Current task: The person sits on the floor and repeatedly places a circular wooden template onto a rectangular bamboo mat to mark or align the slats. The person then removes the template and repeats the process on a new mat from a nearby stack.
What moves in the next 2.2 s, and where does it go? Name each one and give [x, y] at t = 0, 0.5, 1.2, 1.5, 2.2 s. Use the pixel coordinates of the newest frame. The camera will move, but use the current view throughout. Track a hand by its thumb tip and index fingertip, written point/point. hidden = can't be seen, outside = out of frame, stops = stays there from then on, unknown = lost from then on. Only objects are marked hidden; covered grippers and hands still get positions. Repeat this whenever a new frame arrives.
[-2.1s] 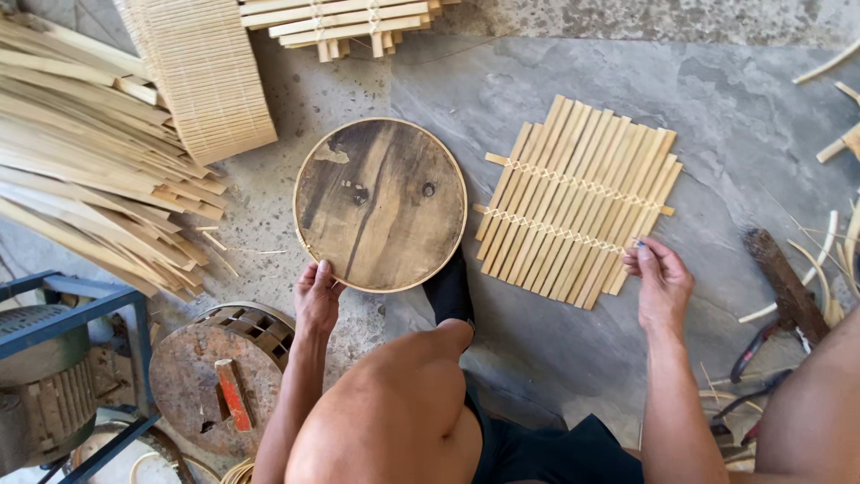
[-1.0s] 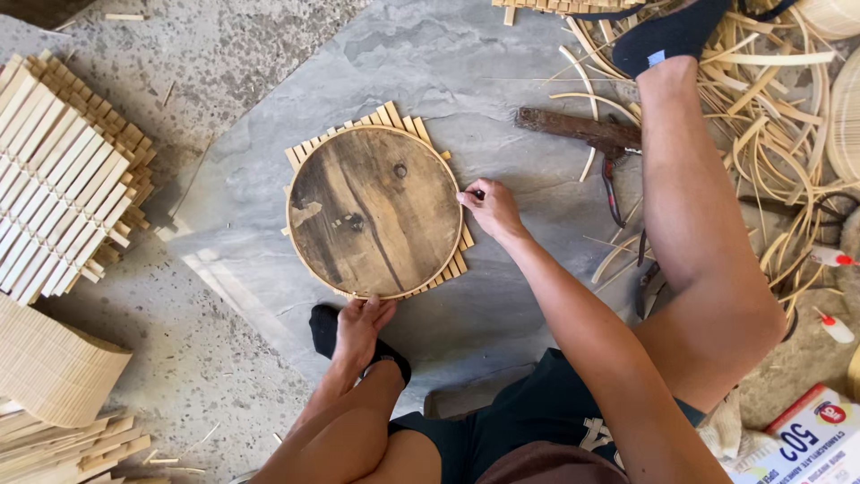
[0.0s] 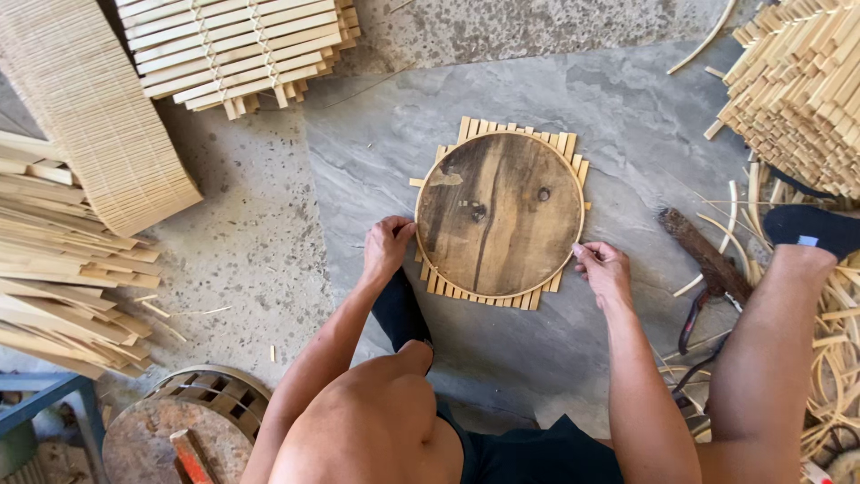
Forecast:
left hand: [413, 226]/[409, 224] [426, 277]/[420, 264] [426, 280]/[424, 267] [423, 277]/[410, 225] [420, 269]/[412, 216]

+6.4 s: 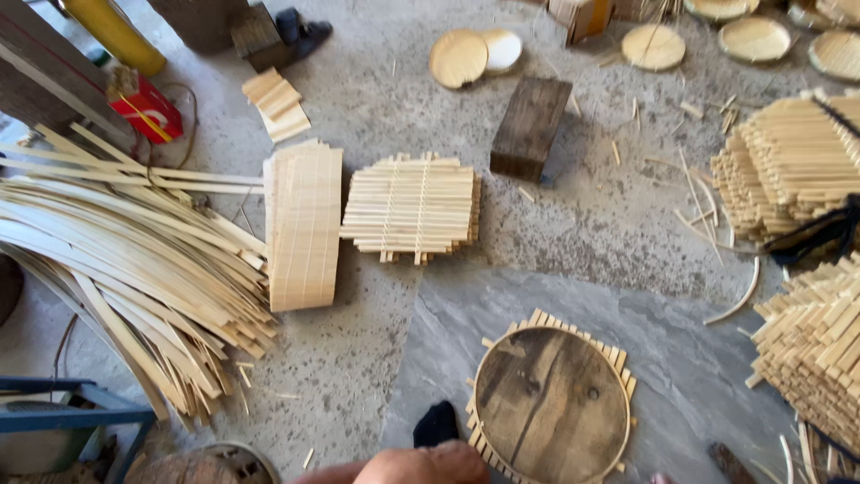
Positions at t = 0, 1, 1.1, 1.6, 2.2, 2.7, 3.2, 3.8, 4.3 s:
woven bamboo slat mat: [552, 401] [530, 389] stops
small marking pen: hidden [616, 445] [620, 448] [621, 439] [550, 333] hidden hidden hidden hidden
left hand: [440, 422]/[435, 421] [456, 367]/[453, 364] [459, 367]/[455, 364] [467, 366]/[460, 363] [517, 399]/[531, 356] [522, 392]/[529, 362] [519, 392]/[534, 358] [524, 423]/[542, 364] [529, 433]/[549, 370]

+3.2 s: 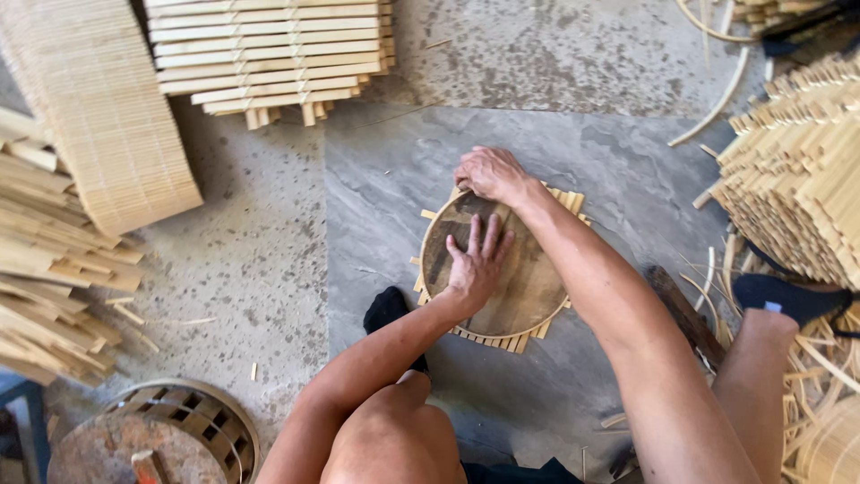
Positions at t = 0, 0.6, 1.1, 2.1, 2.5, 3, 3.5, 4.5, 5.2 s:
small marking pen: hidden hidden hidden [555, 346] [425, 286] hidden hidden [514, 355] [602, 310]
left hand: [495, 270]/[511, 231] [502, 300]/[520, 237] [507, 308]/[528, 243] [507, 302]/[524, 238] [511, 279]/[519, 237] [511, 277]/[520, 235] [507, 303]/[527, 241] [504, 310]/[526, 245] [508, 312]/[530, 246]
right hand: [462, 184]/[462, 183] [571, 205]/[571, 201] [602, 278]/[602, 275] [557, 351]/[559, 345] [428, 311]/[427, 290] [421, 300]/[419, 290] [435, 333]/[435, 328] [522, 372]/[512, 357] [601, 322]/[595, 319]

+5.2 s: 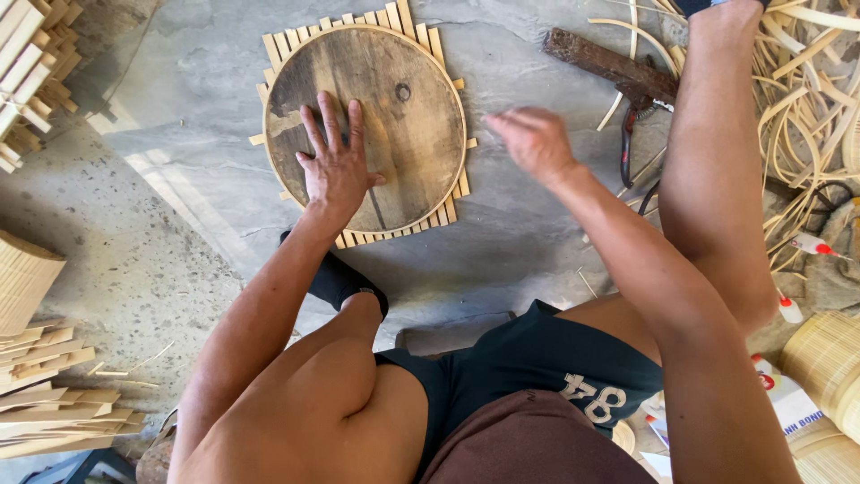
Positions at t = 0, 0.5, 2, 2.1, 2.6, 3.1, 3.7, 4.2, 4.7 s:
round wooden template with bamboo rim: [364, 128] [369, 137] [192, 273] stops
woven bamboo slat mat: [365, 125] [365, 125] [319, 144] [234, 111] outside outside outside stops
small marking pen: [489, 120] [470, 115] [470, 111] [482, 104] [479, 153] [484, 157] [484, 150] [490, 157] [530, 144]
left hand: [388, 185]/[354, 100] [274, 165]/[262, 160] [239, 172]/[251, 171] [182, 181]/[194, 177] outside [3, 115]/[38, 128] outside outside [316, 11]/[315, 13]
right hand: [495, 134]/[489, 135] [481, 110]/[477, 114] [478, 112]/[470, 111] [488, 107]/[481, 105] [481, 143]/[475, 147] [481, 142]/[475, 145] [487, 146]/[482, 149] [494, 151]/[490, 160] [535, 137]/[531, 138]

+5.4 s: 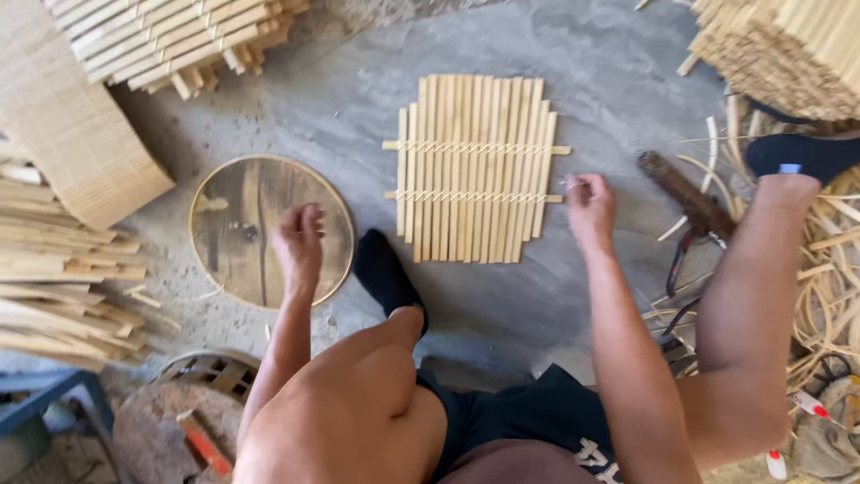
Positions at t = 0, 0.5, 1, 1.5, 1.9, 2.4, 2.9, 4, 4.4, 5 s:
round wooden template with bamboo rim: [271, 231] [317, 226] [331, 200] [498, 191] [511, 187] [522, 185] stops
woven bamboo slat mat: [474, 168] [474, 168] [474, 168] [474, 168] [474, 168] [520, 191] [508, 186] [539, 181] [523, 183] [524, 183]
small marking pen: [568, 181] [451, 216] [442, 233] [562, 237] [600, 236] [594, 229] [598, 217] [544, 216] [530, 211] [532, 212]
left hand: [314, 214]/[317, 218] [260, 273]/[266, 276] [278, 264]/[280, 264] [435, 244]/[430, 238] [448, 247]/[446, 247] [425, 202]/[422, 195] [426, 209]/[418, 203] [448, 250]/[443, 233] [445, 245]/[440, 233] [441, 246]/[437, 232]
right hand: [576, 186]/[578, 189] [456, 212]/[457, 213] [449, 233]/[447, 233] [566, 234]/[565, 234] [603, 235]/[608, 233] [603, 232]/[598, 231] [608, 218]/[605, 219] [553, 214]/[554, 214] [533, 207]/[532, 209] [533, 208]/[534, 210]

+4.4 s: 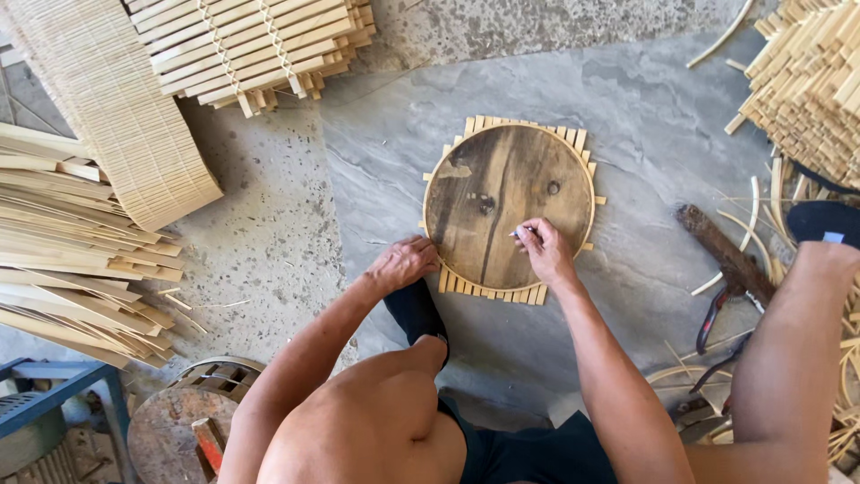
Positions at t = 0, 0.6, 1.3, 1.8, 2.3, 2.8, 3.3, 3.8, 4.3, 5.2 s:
small marking pen: [517, 233] [520, 233] [519, 238] [610, 254] [607, 249] [610, 256] [564, 291] [524, 294] [516, 289] [627, 239]
left hand: [435, 269]/[429, 257] [430, 270]/[426, 256] [431, 260]/[424, 251] [428, 212]/[424, 208] [431, 217]/[426, 214] [428, 217]/[427, 212] [493, 239]/[490, 233] [513, 241]/[511, 233] [516, 239]/[511, 231] [405, 207]/[403, 208]
right hand: [520, 229]/[520, 230] [521, 230]/[521, 231] [521, 234]/[522, 234] [619, 255]/[614, 255] [617, 254]/[610, 254] [622, 256]/[615, 256] [556, 292]/[558, 285] [520, 303]/[529, 298] [512, 300]/[521, 296] [635, 241]/[634, 236]

